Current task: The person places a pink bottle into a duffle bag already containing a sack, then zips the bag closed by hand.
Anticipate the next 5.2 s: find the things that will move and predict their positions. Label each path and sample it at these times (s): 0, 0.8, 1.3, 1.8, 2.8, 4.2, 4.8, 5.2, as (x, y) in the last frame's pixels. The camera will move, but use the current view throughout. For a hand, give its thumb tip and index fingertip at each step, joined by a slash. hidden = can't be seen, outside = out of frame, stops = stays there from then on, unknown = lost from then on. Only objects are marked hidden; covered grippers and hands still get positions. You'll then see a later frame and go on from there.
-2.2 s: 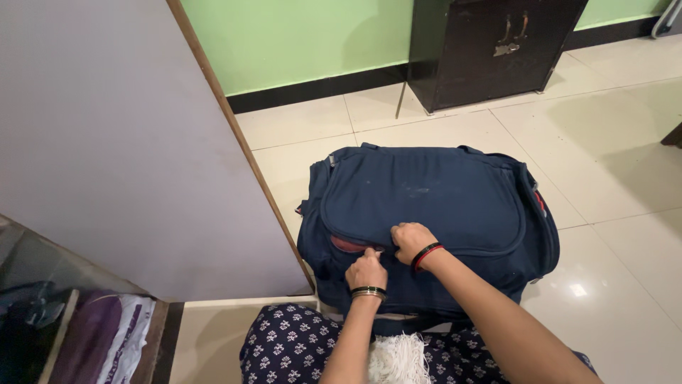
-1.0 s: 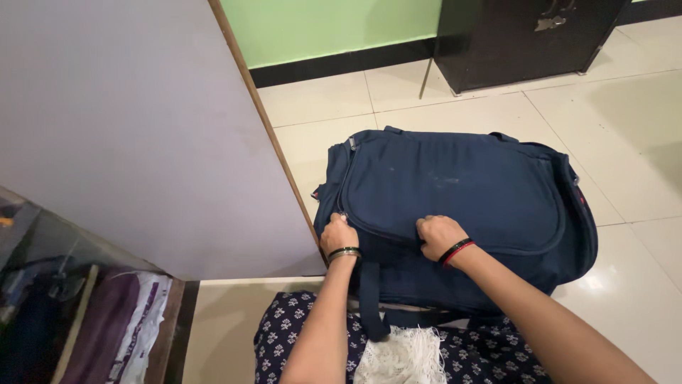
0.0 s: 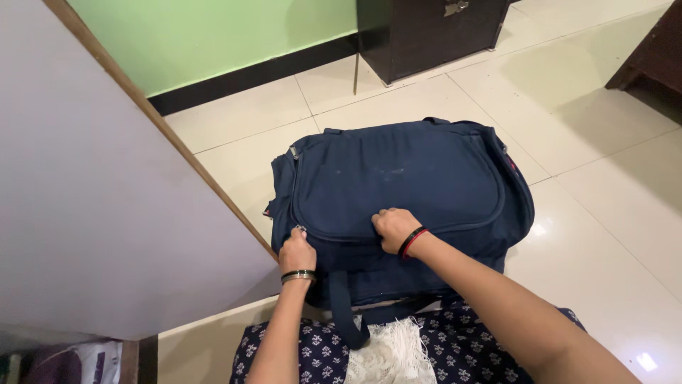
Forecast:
left hand: (301, 232)/(300, 236) (299, 226)/(298, 230) (300, 222)/(299, 227) (287, 213)/(290, 218) (294, 188)/(288, 194) (302, 211)/(298, 217) (324, 216)/(315, 220) (324, 219)/(316, 221)
right hand: (386, 236)/(381, 228) (385, 236)/(381, 226) (385, 236)/(381, 224) (382, 240)/(380, 229) (380, 238)/(379, 226) (293, 202)/(296, 197) (312, 198)/(320, 193) (314, 199)/(321, 194)

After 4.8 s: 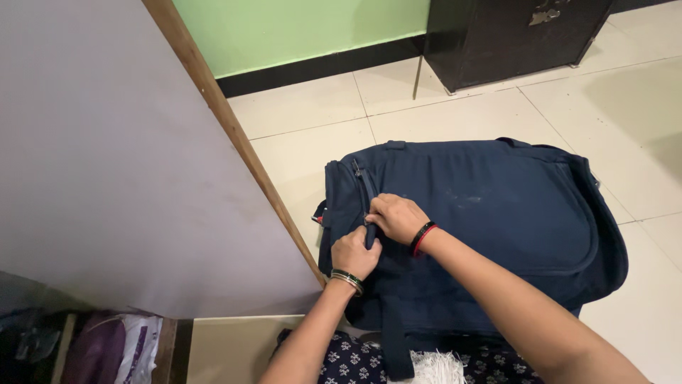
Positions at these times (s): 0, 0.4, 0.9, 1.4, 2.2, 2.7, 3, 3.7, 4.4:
left hand: (377, 238)/(366, 241) (375, 240)/(366, 241) (372, 237)/(357, 240) (372, 237)/(360, 246) (371, 237)/(359, 244) (371, 237)/(357, 243) (370, 220)/(351, 225) (369, 213)/(361, 216) (368, 213)/(358, 216)
right hand: (368, 218)/(377, 214) (369, 219)/(377, 215) (367, 219)/(373, 215) (359, 223)/(367, 217) (370, 214)/(380, 206) (369, 195)/(380, 195) (368, 196)/(380, 195) (368, 194)/(382, 197) (363, 169)/(375, 170)

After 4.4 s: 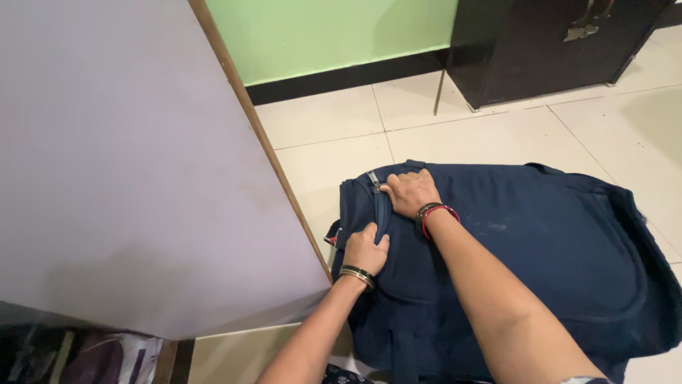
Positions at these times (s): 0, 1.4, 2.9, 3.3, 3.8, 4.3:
navy blue duffle bag: (503, 265) (489, 273) (484, 261) (485, 264) (496, 273) (501, 280)
left hand: (387, 235)/(376, 237) (386, 248)/(382, 219) (363, 255)/(344, 241) (364, 256)/(346, 243) (433, 264)/(419, 232) (453, 294)/(447, 252)
right hand: (383, 186)/(396, 187) (590, 271)/(610, 242) (623, 252)/(639, 254) (629, 257)/(648, 256) (528, 261)/(554, 231) (489, 307)/(504, 266)

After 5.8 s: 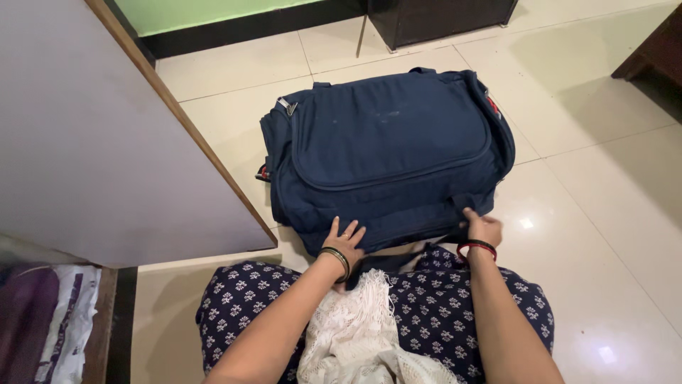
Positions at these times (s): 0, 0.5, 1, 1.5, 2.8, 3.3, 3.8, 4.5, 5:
left hand: (341, 284)/(358, 254) (353, 192)/(348, 185) (366, 247)/(370, 217) (333, 246)/(329, 226) (341, 154)/(337, 140) (366, 164)/(362, 129) (376, 156)/(357, 118) (373, 182)/(367, 155) (338, 233)/(306, 219)
right hand: (467, 210)/(482, 217) (493, 195)/(493, 191) (465, 196)/(460, 205) (449, 167)/(445, 163) (458, 149)/(479, 135) (414, 154)/(431, 121) (397, 133)/(406, 104) (504, 194)/(497, 202) (485, 194)/(498, 193)

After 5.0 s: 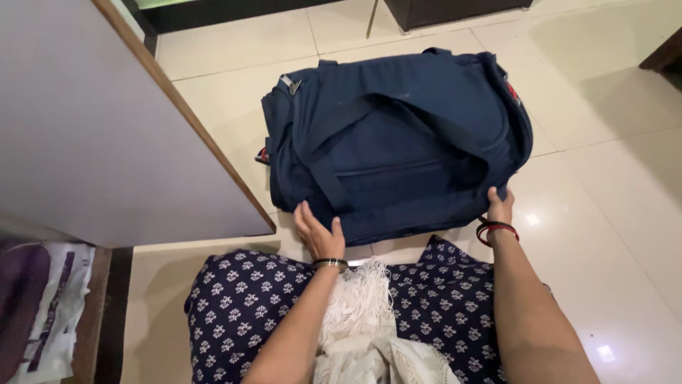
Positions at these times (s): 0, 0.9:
left hand: (335, 221)/(303, 205) (301, 221)/(309, 219)
right hand: (490, 188)/(504, 188) (510, 179)/(502, 180)

